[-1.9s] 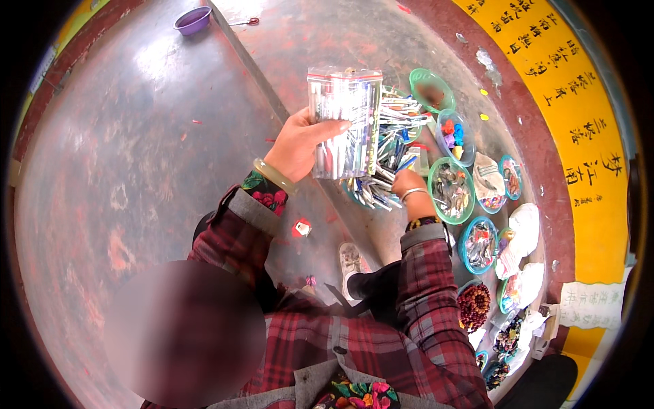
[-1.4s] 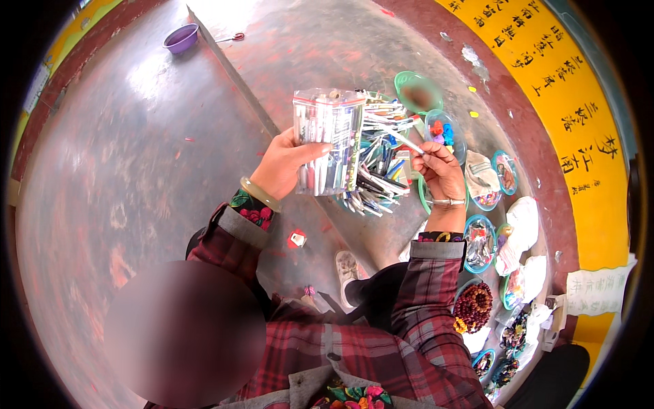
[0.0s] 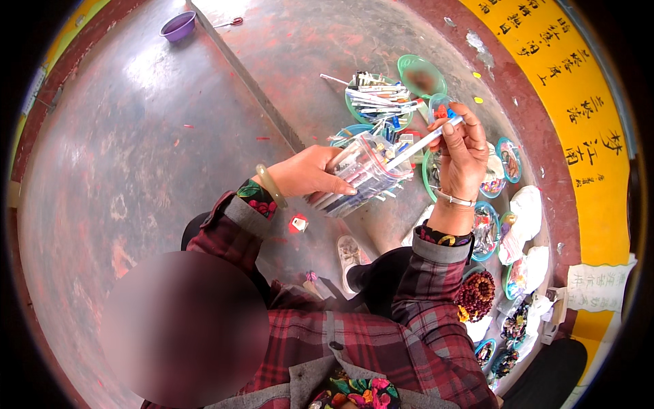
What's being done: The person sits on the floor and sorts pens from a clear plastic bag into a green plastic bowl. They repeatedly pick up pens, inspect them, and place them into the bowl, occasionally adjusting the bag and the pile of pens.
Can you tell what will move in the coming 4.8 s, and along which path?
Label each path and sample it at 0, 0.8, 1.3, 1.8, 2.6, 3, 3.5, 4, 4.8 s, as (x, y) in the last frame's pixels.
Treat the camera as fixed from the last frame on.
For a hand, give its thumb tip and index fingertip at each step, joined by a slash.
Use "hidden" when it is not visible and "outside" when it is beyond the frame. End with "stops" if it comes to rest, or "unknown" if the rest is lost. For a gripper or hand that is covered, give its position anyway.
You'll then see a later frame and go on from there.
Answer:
clear zip bag filled with pens: (358, 174) (352, 168) (347, 148) (346, 154) (332, 128) (331, 123) (328, 128) (342, 124) (370, 159)
white pen with blue tip: (423, 142) (382, 147) hidden hidden hidden hidden hidden hidden hidden
left hand: (350, 190)/(354, 173) (350, 176)/(357, 161) (345, 153)/(355, 140) (347, 160)/(356, 144) (332, 132)/(338, 118) (327, 128)/(334, 114) (326, 130)/(334, 112) (342, 148)/(339, 115) (353, 180)/(356, 134)
right hand: (445, 125)/(449, 103) (401, 131)/(394, 123) (383, 137)/(373, 123) (374, 147)/(378, 136) (393, 141)/(392, 140) (375, 159)/(373, 156) (369, 162)/(373, 160) (397, 150)/(399, 145) (532, 168)/(537, 134)

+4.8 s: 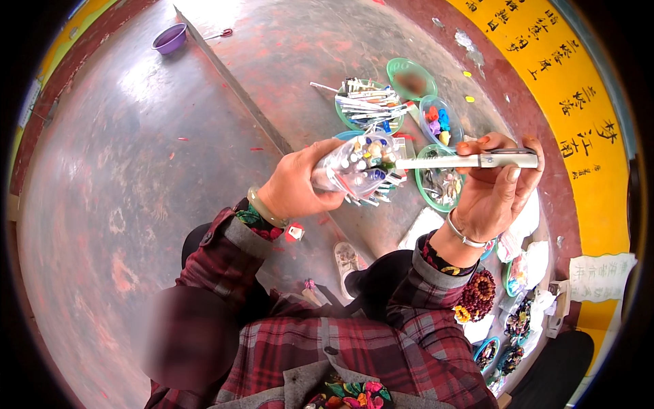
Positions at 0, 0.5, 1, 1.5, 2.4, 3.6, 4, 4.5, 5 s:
clear zip bag filled with pens: (358, 167) (360, 176) (355, 183) (355, 187) (345, 172) (331, 143) (329, 137) (324, 147) (314, 161)
white pen with silver cap: (465, 161) (432, 149) (424, 156) (419, 157) (371, 157) hidden hidden hidden hidden
left hand: (342, 189)/(343, 143) (345, 200)/(352, 162) (344, 203)/(352, 172) (345, 205)/(350, 176) (349, 175)/(355, 157) (325, 138)/(335, 125) (324, 138)/(324, 112) (309, 135)/(309, 127) (304, 122)/(300, 104)
right hand: (519, 167)/(524, 131) (480, 141)/(475, 108) (457, 139)/(450, 108) (437, 140)/(446, 115) (378, 135)/(393, 127) (372, 135)/(385, 102) (332, 170)/(326, 141) (326, 176)/(321, 150) (319, 178)/(311, 157)

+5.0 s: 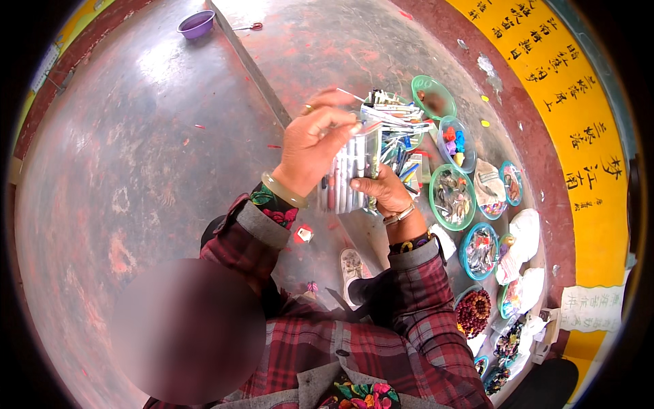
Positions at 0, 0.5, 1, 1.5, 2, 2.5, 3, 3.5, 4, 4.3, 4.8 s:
clear zip bag filled with pens: (350, 167) (373, 145) (394, 160) (371, 142) (357, 142) (357, 144) (399, 174) (433, 238) (406, 234) stops
left hand: (349, 128)/(348, 110) (371, 158)/(374, 140) (378, 180)/(386, 132) (371, 165)/(374, 142) (362, 144)/(368, 130) (358, 140)/(364, 132) (386, 171)/(393, 154) (370, 154)/(378, 155) (382, 165)/(386, 165) (379, 166)/(382, 166) (379, 170)/(380, 168)
right hand: (351, 184)/(343, 163) (373, 169)/(371, 143) (391, 182)/(399, 139) (387, 167)/(390, 125) (368, 171)/(362, 148) (363, 179)/(354, 154) (401, 212)/(401, 183) (429, 248)/(429, 245) (401, 241)/(402, 240) (428, 268)/(428, 266) (407, 262)/(408, 263)

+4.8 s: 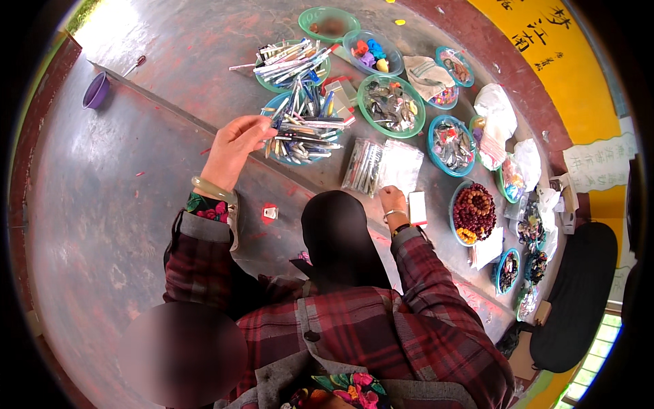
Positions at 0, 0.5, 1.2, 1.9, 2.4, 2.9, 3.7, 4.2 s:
clear zip bag filled with pens: (364, 166) (361, 164) (363, 161) (372, 175) (368, 156) (372, 158) (263, 110) (178, 118)
left hand: (262, 124)/(270, 120) (261, 125)/(269, 122) (256, 128)/(264, 124) (268, 128)/(275, 126) (271, 129)/(276, 126) (265, 125)/(270, 124) (257, 126)/(267, 117) (182, 127)/(184, 124)
right hand: (381, 191)/(384, 191) (366, 182)/(368, 185) (359, 170)/(361, 170) (382, 186)/(378, 180) (382, 162)/(383, 149) (386, 165)/(384, 159) (281, 127)/(277, 118) (273, 200)/(265, 193)

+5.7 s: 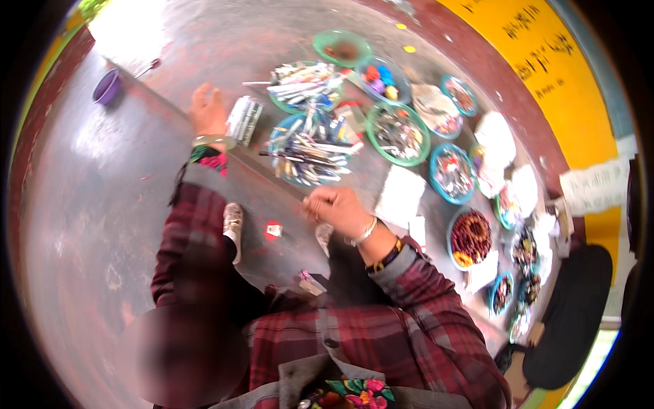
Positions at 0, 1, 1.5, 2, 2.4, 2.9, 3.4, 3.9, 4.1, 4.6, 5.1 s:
empty clear zip bag: hidden (398, 196) (403, 198) (340, 193) (330, 196) (325, 193) (314, 175) (293, 183) (293, 185) stops
small white box with red edge: (417, 230) (417, 230) (417, 230) (417, 230) (421, 235) (430, 237) (437, 237) stops
left hand: (214, 92)/(213, 89) (284, 172)/(290, 167) (288, 172)/(293, 170) (329, 181)/(340, 184) (315, 171)/(322, 168) (311, 172)/(319, 165) (292, 158)/(299, 150) (271, 169)/(279, 162) (272, 175)/(280, 168) (273, 181)/(283, 174) (275, 180)/(284, 175)
right hand: (312, 200)/(314, 209) (405, 201)/(412, 202) (417, 193)/(417, 196) (375, 187)/(368, 185) (398, 229)/(404, 220) (417, 243)/(420, 233) (376, 186)/(381, 173) (350, 151)/(358, 140) (350, 145)/(356, 141) (353, 137)/(361, 133) (347, 136)/(355, 133)

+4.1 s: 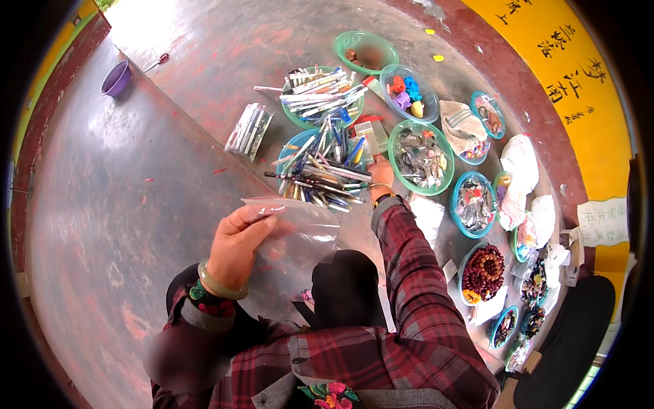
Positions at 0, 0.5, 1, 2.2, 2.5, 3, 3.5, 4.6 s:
empty clear zip bag: (294, 229) (297, 234) (297, 233) (298, 232) (299, 230) (296, 232) (313, 219) (310, 344)
flat red and white packet: (371, 136) (369, 135) (369, 134) (369, 126) (364, 126) (360, 125) stops
left hand: (269, 221)/(280, 212) (271, 227)/(283, 218) (273, 226)/(284, 219) (274, 231)/(287, 222) (276, 231)/(288, 223) (277, 232)/(290, 223) (292, 227)/(306, 208) (257, 343)/(267, 327)
right hand: (367, 162)/(374, 158) (371, 153)/(379, 149) (364, 152)/(374, 148) (365, 141)/(383, 134) (363, 138)/(379, 131) (364, 142)/(364, 134) (392, 181)/(385, 177) (327, 370)/(329, 358)

